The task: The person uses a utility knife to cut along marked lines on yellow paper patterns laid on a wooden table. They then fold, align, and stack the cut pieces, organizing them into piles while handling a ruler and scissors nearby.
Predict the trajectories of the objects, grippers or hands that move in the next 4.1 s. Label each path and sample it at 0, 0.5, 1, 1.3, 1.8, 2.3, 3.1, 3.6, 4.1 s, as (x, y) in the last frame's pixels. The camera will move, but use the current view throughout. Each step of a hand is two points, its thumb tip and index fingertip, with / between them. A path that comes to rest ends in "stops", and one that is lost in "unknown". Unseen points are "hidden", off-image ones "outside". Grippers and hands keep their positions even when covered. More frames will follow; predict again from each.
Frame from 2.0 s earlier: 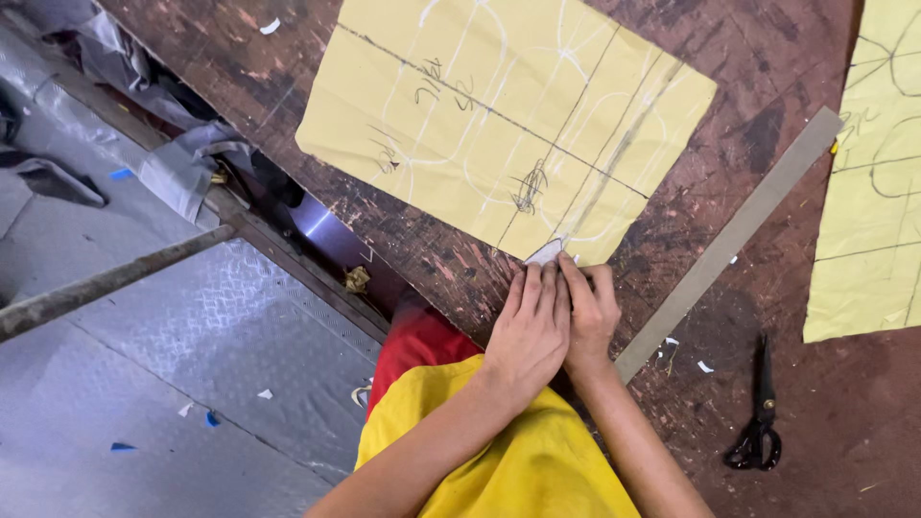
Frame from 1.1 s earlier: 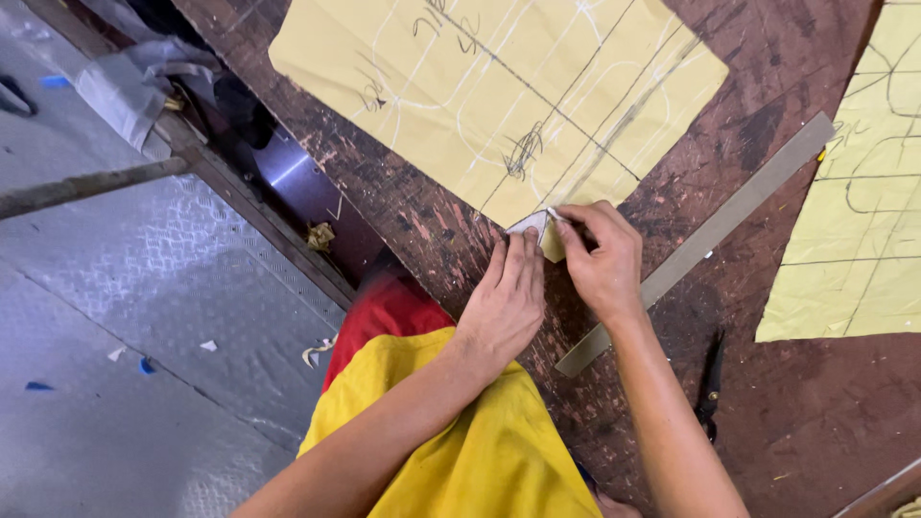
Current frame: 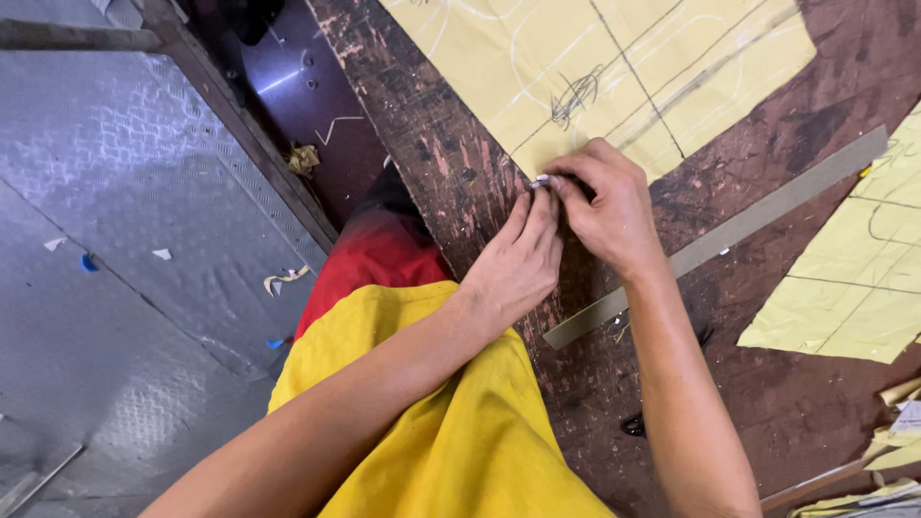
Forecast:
small white triangular template: (540, 184) (537, 184) (538, 183) (541, 180) (547, 178) (550, 175) (533, 172) (542, 155) (529, 130)
small white chalk stick: (543, 178) (536, 178) (542, 175) (552, 168) (572, 164) (574, 159) (532, 165) (609, 173) (609, 150)
left hand: (548, 260)/(544, 216) (548, 257)/(549, 207) (542, 259)/(544, 208) (541, 256)/(543, 204) (538, 256)/(544, 201) (536, 252)/(545, 197) (538, 254)/(544, 203) (521, 232)/(540, 176) (516, 210)/(527, 154)
right hand: (558, 179)/(550, 163) (550, 178)/(544, 167) (557, 174)/(554, 163) (564, 167)/(564, 156) (583, 162)/(581, 152) (584, 161)/(585, 149) (547, 170)/(542, 160) (623, 182)/(622, 160) (565, 156)/(572, 126)

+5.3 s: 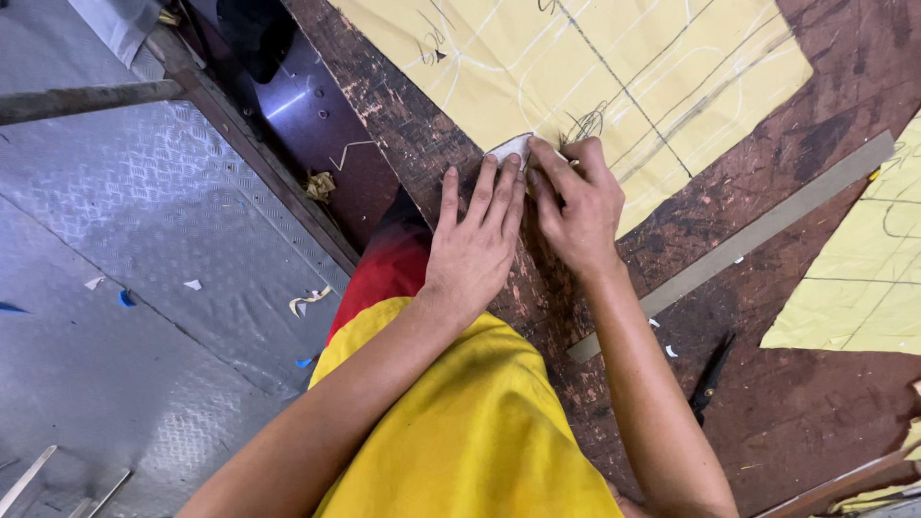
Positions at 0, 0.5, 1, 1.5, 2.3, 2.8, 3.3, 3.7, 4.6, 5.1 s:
small white triangular template: (512, 150) (514, 147) (513, 152) (512, 163) (515, 162) (520, 158) (519, 159) (516, 155) (492, 146) (487, 148)
small white chalk stick: (574, 163) (571, 161) (559, 145) (539, 154) hidden hidden hidden (536, 135) (502, 134) (481, 142)
left hand: (508, 237)/(513, 174) (509, 233)/(515, 171) (507, 233)/(517, 173) (508, 232)/(516, 174) (510, 229)/(515, 174) (510, 230)/(517, 174) (512, 228)/(518, 172) (510, 228)/(513, 172) (502, 219)/(499, 163) (502, 218)/(498, 163)
right hand: (537, 171)/(539, 141) (535, 173)/(535, 141) (559, 150)/(561, 136) (543, 157)/(544, 145) (540, 184)/(539, 175) (542, 201)/(538, 188) (546, 173)/(548, 165) (546, 142)/(544, 131) (515, 135)/(512, 125) (495, 139)/(489, 130)

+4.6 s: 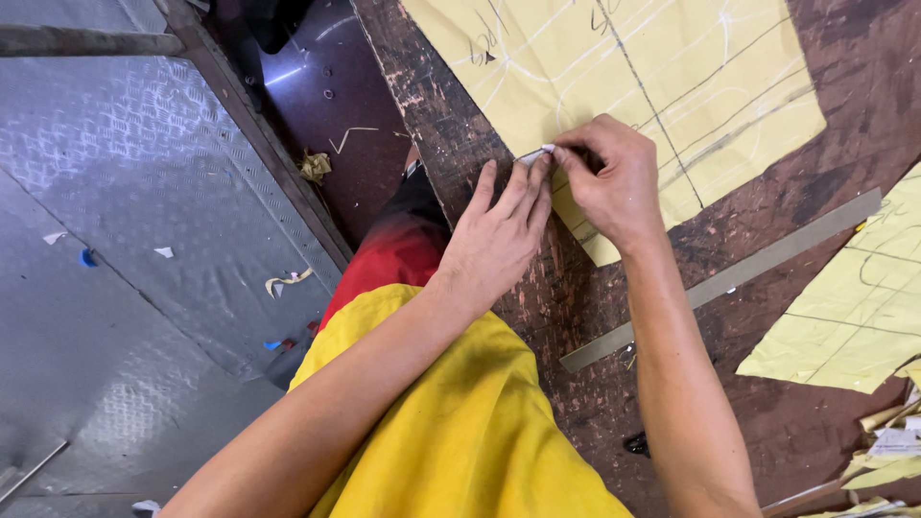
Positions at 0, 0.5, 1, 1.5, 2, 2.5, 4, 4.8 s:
small white triangular template: (535, 157) (524, 153) (534, 142) (523, 147) (540, 143) (549, 190) outside outside
small white chalk stick: (548, 147) (527, 150) (545, 123) (536, 136) (573, 126) (669, 172) hidden hidden
large yellow pattern sheet with scribbles: (626, 72) (626, 72) (626, 72) (626, 72) (626, 72) (626, 72) (532, 76) outside
left hand: (529, 230)/(539, 174) (529, 229)/(538, 174) (528, 226)/(540, 169) (528, 224)/(538, 164) (525, 221)/(538, 161) (519, 251)/(543, 200) outside (518, 15)/outside
right hand: (561, 151)/(561, 140) (541, 150)/(539, 140) (549, 129)/(543, 119) (546, 136)/(543, 124) (586, 125)/(588, 117) (676, 178)/(675, 163) (568, 215)/(590, 217) (660, 258)/(689, 276)

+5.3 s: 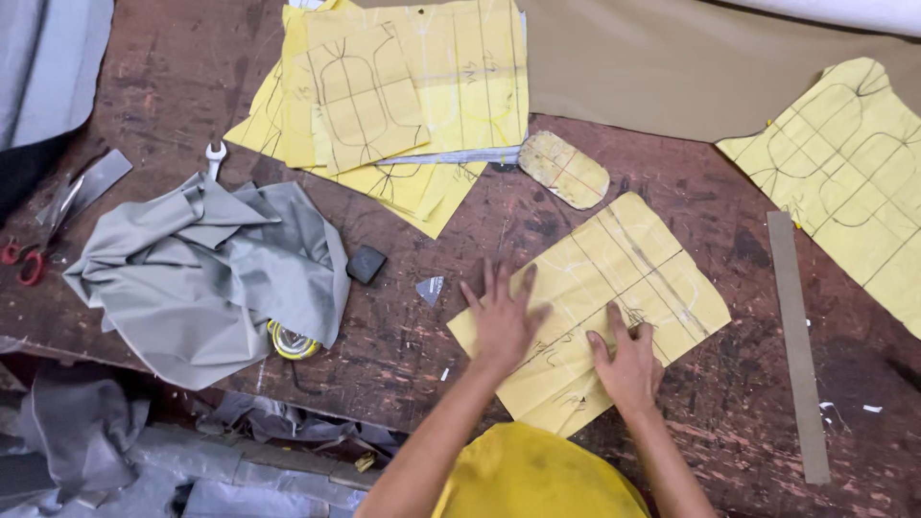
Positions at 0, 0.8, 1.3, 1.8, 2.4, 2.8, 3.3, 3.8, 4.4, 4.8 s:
small white chalk stick: hidden hidden hidden hidden hidden hidden hidden (608, 374) (594, 337) (603, 343)
small yellow pattern sheet with black ovals: (360, 92) (472, 195) (604, 315) (589, 325) (591, 296) (581, 304) (581, 303) (589, 296) (586, 292) (588, 289)
large creased yellow pattern sheet with white outlines: (460, 79) (468, 141) (482, 184) (491, 181) (564, 189) (571, 189) (538, 216) (534, 229) stops
yellow pattern sheet with bright yellow markings: hidden (408, 58) (420, 81) (420, 81) (462, 104) (493, 137) (511, 184) stops
left hand: (546, 309)/(527, 266) (475, 259)/(484, 245) (502, 347)/(535, 338) (507, 280)/(488, 238) (543, 282)/(544, 250) (484, 214)/(482, 180) (537, 295)/(530, 252) (578, 344)/(582, 286) (570, 353)/(593, 292) (573, 352)/(595, 289)
right hand: (591, 337)/(613, 305) (609, 327)/(618, 308) (628, 354)/(638, 344) (591, 385)/(591, 371) (612, 349)/(644, 327) (654, 366)/(672, 347) (697, 369)/(686, 360) (612, 375)/(601, 372) (593, 341)/(595, 332) (601, 349)/(601, 344)

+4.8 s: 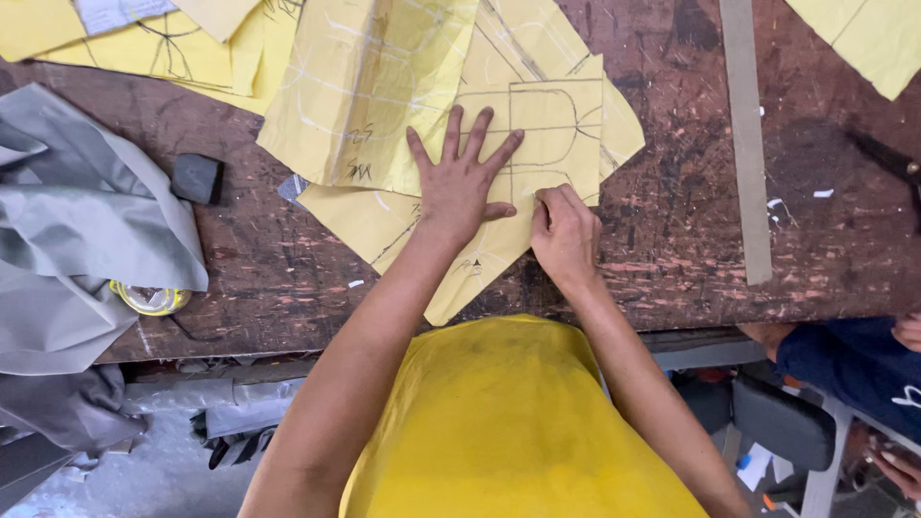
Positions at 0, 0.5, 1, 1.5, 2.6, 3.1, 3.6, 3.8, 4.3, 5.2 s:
small white chalk stick: (540, 201) (552, 195) (563, 190) hidden hidden hidden hidden hidden (626, 169) hidden
small yellow pattern sheet with black ovals: (518, 135) (518, 141) (515, 134) (515, 130) (512, 144) (495, 153) (502, 171) (481, 177) (495, 162) (495, 162)
large creased yellow pattern sheet with white outlines: (370, 86) (370, 86) (370, 86) (370, 86) outside outside outside outside outside outside
left hand: (509, 220)/(520, 136) (511, 218)/(519, 133) (509, 217)/(518, 134) (511, 199)/(512, 131) outside outside outside outside (414, 32)/(400, 4) (824, 99)/(840, 50)
right hand: (537, 210)/(537, 203) (547, 206)/(544, 200) (568, 197)/(562, 190) (646, 187)/(639, 175) (585, 184)/(590, 173) (577, 196)/(584, 184) (563, 153)/(569, 140) (537, 166)/(540, 150) (626, 171)/(627, 163) outside

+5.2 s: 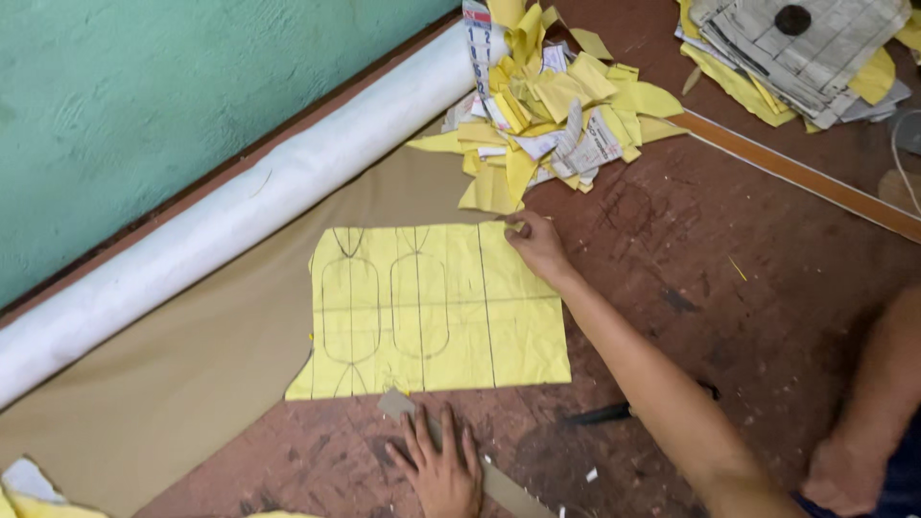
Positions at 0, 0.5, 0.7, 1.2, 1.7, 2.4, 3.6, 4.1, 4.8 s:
curved yellow paper scrap: (494, 187) (480, 189) (459, 255) (438, 362) (460, 361) outside outside outside outside
left hand: (465, 433)/(444, 406) (463, 428)/(442, 405) (459, 437)/(439, 413) (460, 457)/(438, 436) (457, 455)/(431, 435) outside outside outside outside
right hand: (505, 230)/(507, 220) (485, 223)/(480, 217) (472, 349)/(464, 337) (490, 375)/(484, 370) (456, 397)/(445, 388) outside outside outside outside

